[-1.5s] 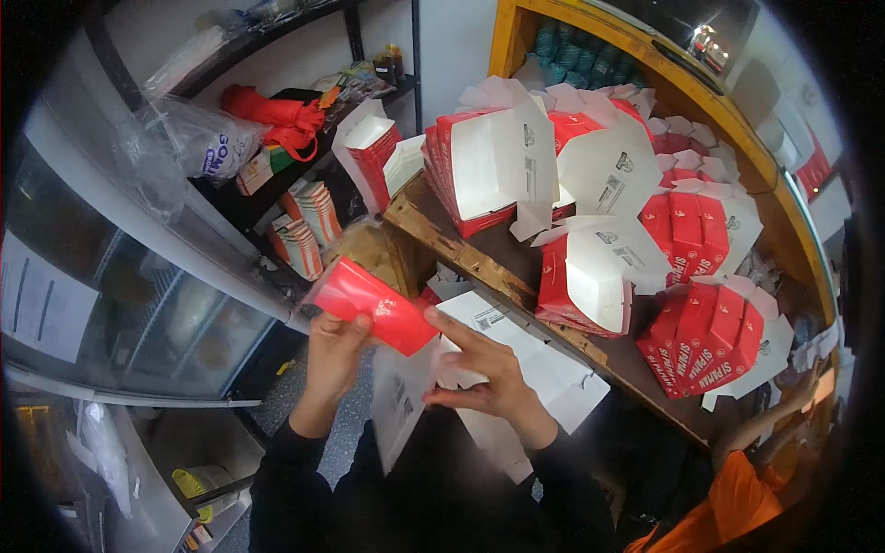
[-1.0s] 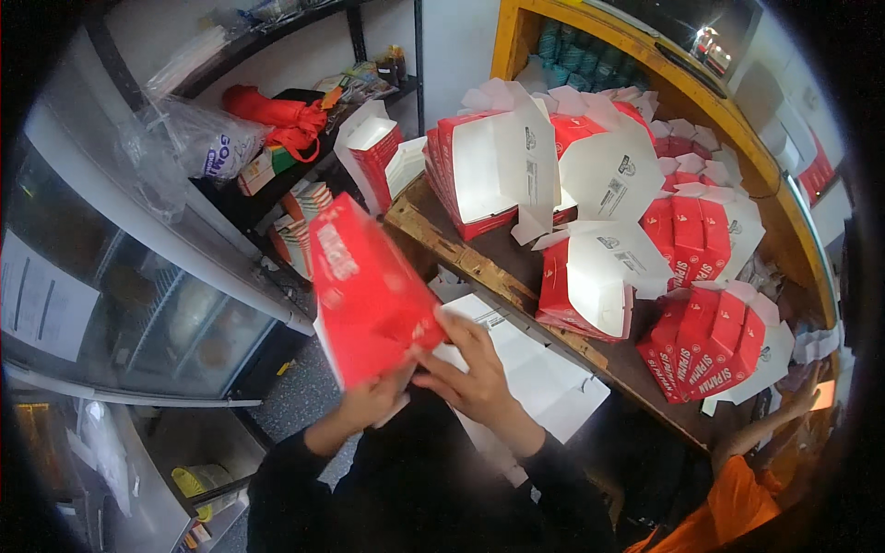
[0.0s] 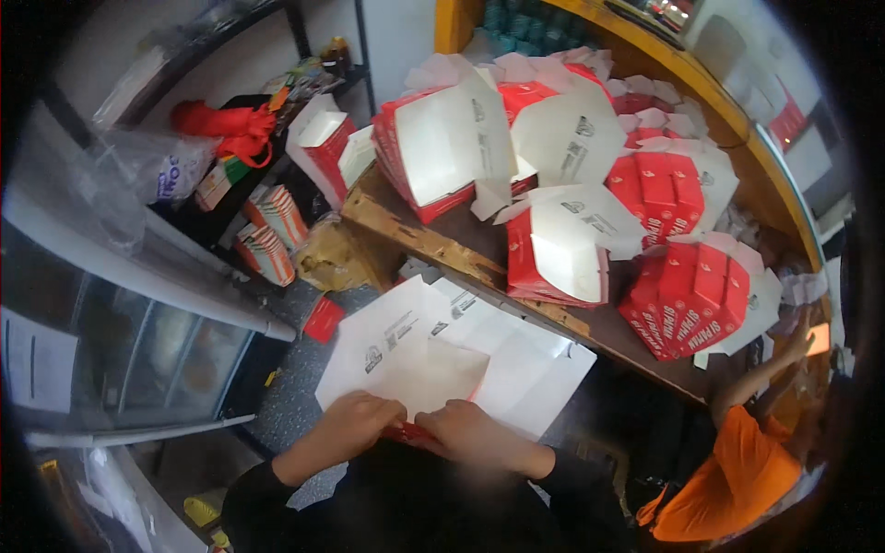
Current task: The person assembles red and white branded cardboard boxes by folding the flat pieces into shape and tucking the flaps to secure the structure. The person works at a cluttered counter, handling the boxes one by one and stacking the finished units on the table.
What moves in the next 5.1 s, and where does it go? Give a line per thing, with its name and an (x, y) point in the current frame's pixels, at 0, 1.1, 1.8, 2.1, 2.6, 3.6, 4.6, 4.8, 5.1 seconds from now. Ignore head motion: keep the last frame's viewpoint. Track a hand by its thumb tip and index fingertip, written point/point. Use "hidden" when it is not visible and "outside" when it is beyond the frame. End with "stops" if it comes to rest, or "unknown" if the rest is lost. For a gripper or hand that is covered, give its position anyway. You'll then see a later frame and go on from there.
red and white cardboard box: (418, 376) (564, 233) stops
red and white cardboard box: (523, 362) (495, 359) (496, 332) (443, 353) (350, 352) (374, 313) (355, 337) (345, 343) (363, 309)
left hand: (393, 429)/(402, 420) (548, 408)/(540, 404) (458, 368)/(450, 366) (447, 457)/(443, 434) (304, 290)/(346, 297) (365, 326)/(391, 314) (332, 348)/(295, 322) (331, 346)/(284, 325) (345, 355)/(273, 295)
right hand: (425, 439)/(425, 422) (611, 317)/(614, 299) (532, 417)/(558, 383) (468, 379)/(501, 314) (425, 400)/(414, 392) (410, 376)/(409, 336) (374, 330)/(378, 304) (382, 368)/(365, 316) (383, 366)/(405, 278)

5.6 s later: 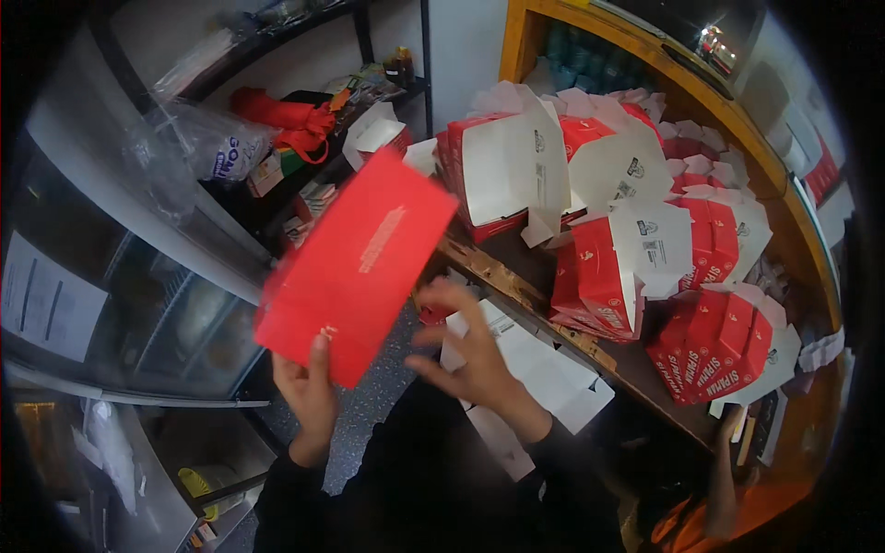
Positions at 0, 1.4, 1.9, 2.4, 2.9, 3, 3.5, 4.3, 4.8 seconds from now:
red and white cardboard box: (357, 265) (409, 371) (402, 383) (450, 337) (675, 426) (739, 415) (643, 261) (634, 261) (634, 261)
red and white cardboard box: (539, 376) (539, 376) (539, 376) (539, 376) (539, 376) (539, 376) (539, 376) (508, 378) (509, 385)
left hand: (326, 340)/(305, 313) (380, 424)/(383, 409) (366, 415)/(368, 412) (421, 390)/(415, 343) (463, 431)/(458, 354) (491, 417)/(498, 351) (564, 342)/(554, 285) (533, 452)/(532, 434) (533, 439)/(527, 437)
right hand: (424, 362)/(422, 304) (403, 426)/(393, 398) (375, 429)/(379, 407) (403, 378)/(407, 361) (688, 482)/(683, 429) (750, 466)/(755, 405) (637, 244)/(643, 235) (584, 406)/(603, 401) (573, 415)/(599, 406)

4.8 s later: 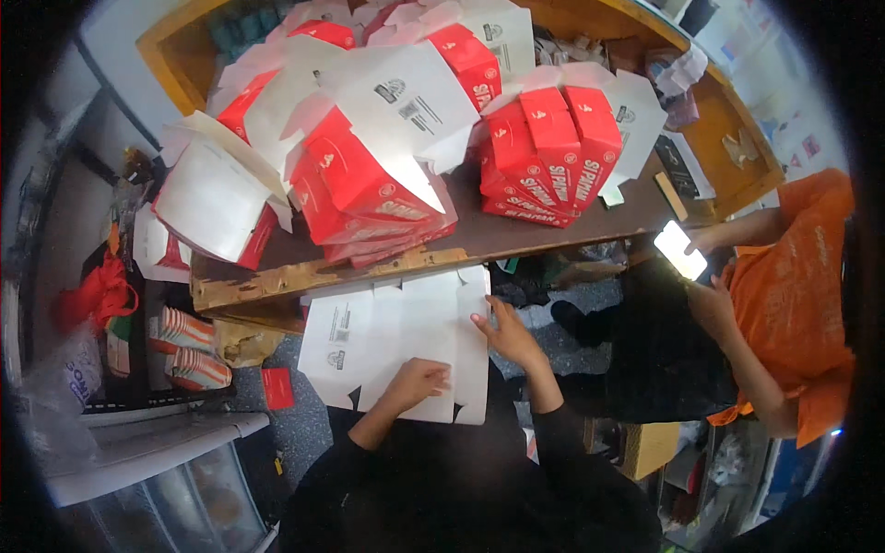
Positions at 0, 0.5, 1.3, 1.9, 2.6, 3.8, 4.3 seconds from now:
red and white cardboard box: (397, 343) (398, 344) (344, 371) (235, 425) (254, 397) (246, 358) (266, 379)
left hand: (455, 371)/(452, 371) (463, 365)/(454, 367) (289, 411)/(299, 387) (160, 465)/(172, 421) (211, 396)/(222, 369) (250, 389)/(261, 368) (256, 431)/(260, 419)
right hand: (474, 320)/(493, 289) (479, 331)/(492, 309) (381, 373)/(384, 305) (280, 512)/(235, 493) (329, 469)/(279, 447) (295, 397)/(263, 360) (248, 359)/(223, 335)

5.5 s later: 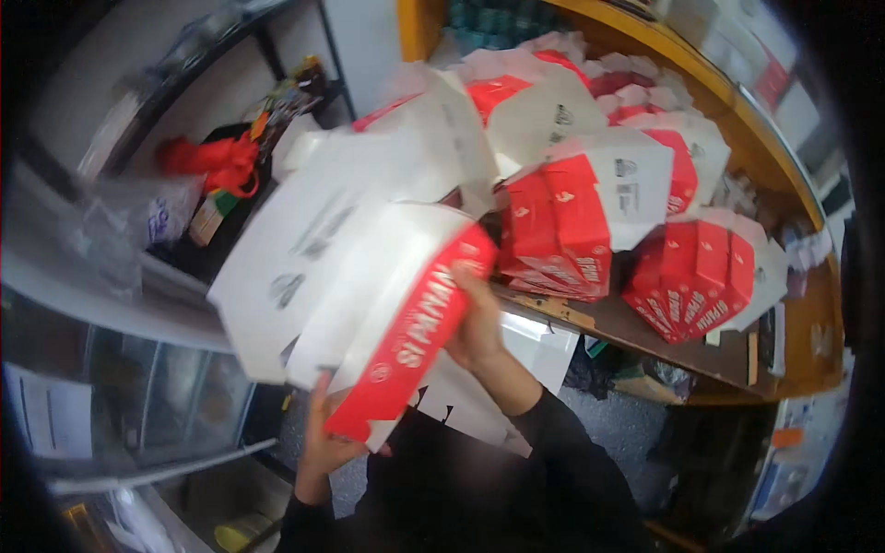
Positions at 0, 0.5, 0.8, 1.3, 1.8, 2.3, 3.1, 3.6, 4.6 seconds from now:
red and white cardboard box: (366, 283) (303, 330) (312, 298) (283, 304) (286, 307) (336, 346) (360, 348) (709, 348) (624, 197)
left hand: (375, 445)/(334, 374) (255, 368)/(237, 350) (256, 346)/(231, 327) (275, 334)/(254, 316) (320, 358)/(310, 328) (336, 419)/(336, 394) (396, 408)/(325, 360) (472, 421)/(475, 361) (500, 425)/(516, 400)
right hand: (460, 272)/(428, 270) (329, 399)/(304, 384) (335, 395)/(318, 375) (356, 390)/(345, 369) (358, 366)/(341, 343) (368, 417)/(358, 399) (377, 371)/(372, 355) (751, 390)/(737, 337) (740, 259)/(765, 239)

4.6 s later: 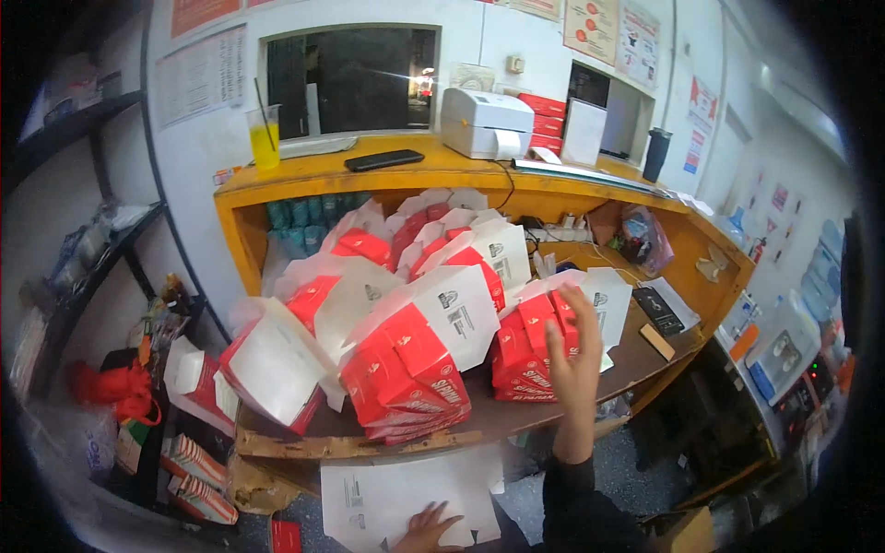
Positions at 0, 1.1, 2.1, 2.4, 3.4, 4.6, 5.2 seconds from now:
flat red and white box blank: (408, 500) (408, 500) (408, 500) (408, 500) (401, 523) (279, 548) (382, 524)
left hand: (459, 545)/(459, 520) (461, 537)/(457, 515) (464, 542)/(465, 504) (455, 535)/(454, 521) outside/(424, 547) outside/(267, 537) (278, 546)/(294, 547)
right hand: (541, 326)/(557, 292) (492, 221)/(477, 178) (334, 240)/(320, 188) (502, 496)/(423, 485) (484, 459)/(490, 447) outside (452, 467)/(456, 473)

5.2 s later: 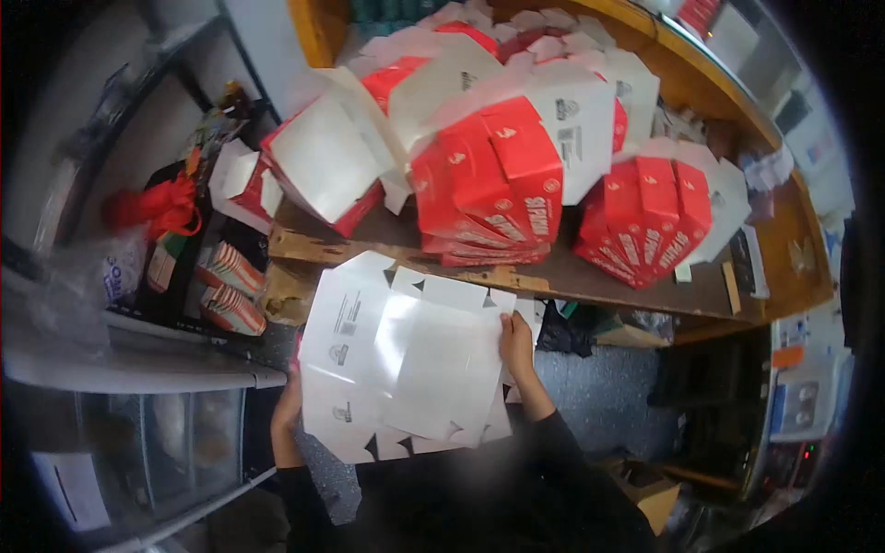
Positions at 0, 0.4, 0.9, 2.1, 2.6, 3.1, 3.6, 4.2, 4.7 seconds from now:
flat red and white box blank: (408, 357) (433, 360) (390, 381) outside outside outside outside outside hidden
stack of flat box blanks: (429, 394) (434, 371) (390, 381) outside outside outside outside outside hidden
red and white cardboard box: (694, 200) (694, 200) (694, 200) (694, 200) (694, 200) (694, 200) (691, 205) (775, 233) (496, 348)
left hand: (292, 364)/(309, 367) (336, 308)/(343, 310) (303, 376)/(300, 362) (261, 301)/(276, 297) (415, 328)/(397, 318) (425, 342)/(418, 332) (579, 290)/(569, 240) (599, 304)/(575, 261) (449, 345)/(445, 339)
right hand: (503, 314)/(504, 322) (505, 329)/(535, 312) (454, 351)/(450, 338) (716, 84)/(692, 70) outside (722, 8)/(715, 15) (697, 220)/(697, 218) (796, 283)/(788, 262) (503, 381)/(508, 372)

